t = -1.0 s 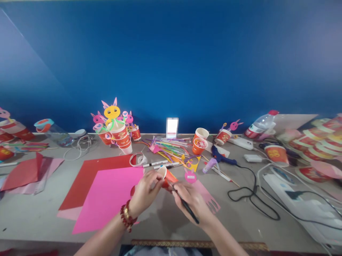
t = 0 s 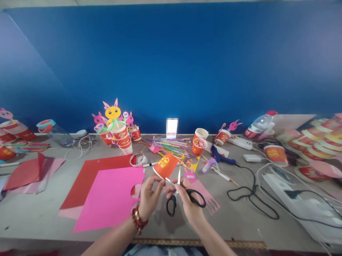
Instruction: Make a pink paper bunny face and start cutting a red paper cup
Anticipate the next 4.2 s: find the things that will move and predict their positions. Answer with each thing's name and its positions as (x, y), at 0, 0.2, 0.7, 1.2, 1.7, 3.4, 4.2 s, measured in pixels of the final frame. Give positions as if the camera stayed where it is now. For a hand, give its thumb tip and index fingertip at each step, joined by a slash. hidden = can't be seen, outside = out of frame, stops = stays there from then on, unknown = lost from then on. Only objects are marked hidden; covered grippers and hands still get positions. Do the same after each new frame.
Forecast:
red paper cup: (167, 166) (169, 165) (164, 165) (159, 171) (159, 181) (160, 186) (160, 182)
left hand: (163, 180)/(162, 184) (160, 174)/(161, 180) (163, 181)/(164, 182) (155, 175)/(149, 160) (159, 188)/(152, 175) (162, 184)/(161, 164) (160, 183)/(156, 167)

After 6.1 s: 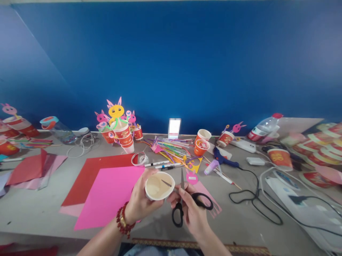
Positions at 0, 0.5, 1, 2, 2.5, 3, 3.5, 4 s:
red paper cup: (160, 186) (161, 194) (161, 195) (158, 194) (157, 196) (156, 198) (158, 193) (161, 196)
black-handled scissors: (185, 198) (190, 204) (189, 204) (190, 214) (188, 217) (189, 219) (191, 209) (192, 201)
left hand: (159, 194)/(154, 173) (163, 186)/(165, 173) (164, 186)/(165, 172) (165, 186)/(165, 176) (164, 186)/(166, 179) (164, 186)/(168, 182) (160, 179)/(167, 178) (159, 177)/(168, 180)
right hand: (179, 188)/(177, 192) (177, 190)/(176, 196) (179, 189)/(176, 195) (174, 196)/(170, 202) (172, 196)/(179, 217) (172, 202)/(171, 213) unknown

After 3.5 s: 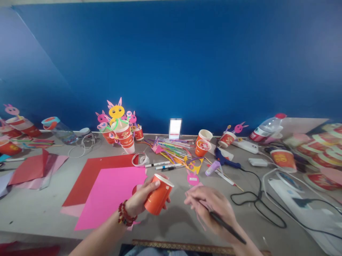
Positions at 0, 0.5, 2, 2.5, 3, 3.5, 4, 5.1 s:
red paper cup: (159, 195) (162, 198) (163, 188) (162, 187) (162, 188) (162, 187) (161, 187) (168, 186)
black-handled scissors: (191, 211) (193, 203) (205, 207) (191, 218) (192, 217) (191, 217) (190, 215) (190, 209)
left hand: (160, 181)/(168, 179) (159, 178)/(169, 181) (162, 188)/(163, 175) (161, 187)/(163, 175) (161, 188)/(162, 175) (162, 188)/(163, 173) (162, 187)/(161, 172) (161, 185)/(162, 187)

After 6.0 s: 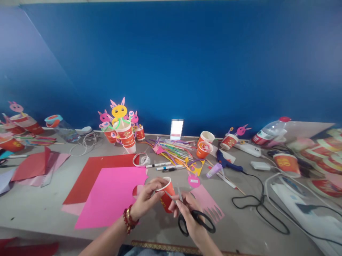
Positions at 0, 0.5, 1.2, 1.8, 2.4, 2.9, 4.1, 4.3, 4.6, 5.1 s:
red paper cup: (167, 194) (167, 191) (163, 184) (165, 184) (164, 183) (170, 191) (170, 191) (169, 191) (164, 182) (160, 180)
black-handled scissors: (191, 215) (193, 217) (192, 217) (186, 211) (186, 214) (197, 224) (195, 221) (194, 220) (191, 214) (189, 211)
right hand: (177, 199)/(173, 200) (178, 199)/(174, 203) (178, 201)/(175, 203) (174, 198)/(170, 199) (175, 199)/(171, 201) (181, 204)/(175, 205) (179, 201)/(174, 202) (178, 200)/(174, 203) (179, 197)/(174, 197) (180, 196)/(171, 193)

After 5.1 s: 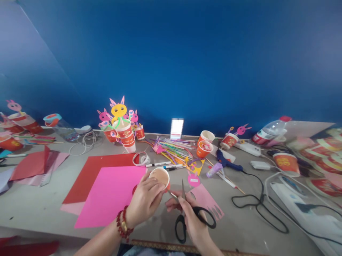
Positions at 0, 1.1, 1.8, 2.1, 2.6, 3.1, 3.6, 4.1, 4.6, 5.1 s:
red paper cup: (160, 180) (165, 180) (163, 175) (169, 175) (167, 173) (166, 172) (164, 173) (159, 181) (156, 183) (151, 190)
black-handled scissors: (189, 211) (188, 212) (186, 208) (184, 214) (184, 207) (183, 209) (183, 210) (187, 218) (185, 215) (184, 210)
left hand: (161, 191)/(167, 192) (164, 187)/(166, 181) (162, 187)/(164, 188) (161, 185)/(161, 188) (162, 188)/(163, 191) (160, 185)/(158, 188) (162, 189)/(162, 190) (157, 185)/(157, 160) (160, 190)/(156, 172) (158, 196)/(142, 181)
right hand: (181, 195)/(171, 193) (178, 196)/(170, 189) (178, 192)/(169, 188) (173, 198)/(165, 194) (175, 192)/(169, 194) (172, 194)/(167, 195) (173, 193)/(171, 196) (172, 202)/(168, 208) (174, 198)/(172, 201) (174, 196)/(172, 200)

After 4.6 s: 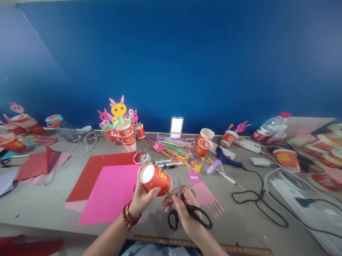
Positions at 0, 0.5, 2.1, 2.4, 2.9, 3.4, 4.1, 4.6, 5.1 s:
red paper cup: (156, 180) (151, 186) (156, 191) (158, 186) (158, 185) (158, 187) (157, 188) (152, 188) (150, 185)
black-handled scissors: (185, 210) (183, 205) (183, 201) (185, 201) (192, 211) (190, 223) (190, 205) (186, 204) (192, 209)
left hand: (160, 186)/(156, 169) (158, 192)/(142, 178) (163, 199)/(150, 184) (163, 197)/(152, 176) (161, 184)/(155, 169) (162, 183)/(158, 170) (163, 195)/(156, 170) (159, 197)/(148, 174) (153, 193)/(143, 173)
right hand: (174, 194)/(172, 197) (174, 191)/(172, 196) (176, 185)/(174, 191) (177, 187)/(176, 192) (175, 198)/(174, 204) (177, 204)/(165, 210) (174, 195)/(177, 199) (176, 187)/(178, 194) (181, 190)/(182, 196)

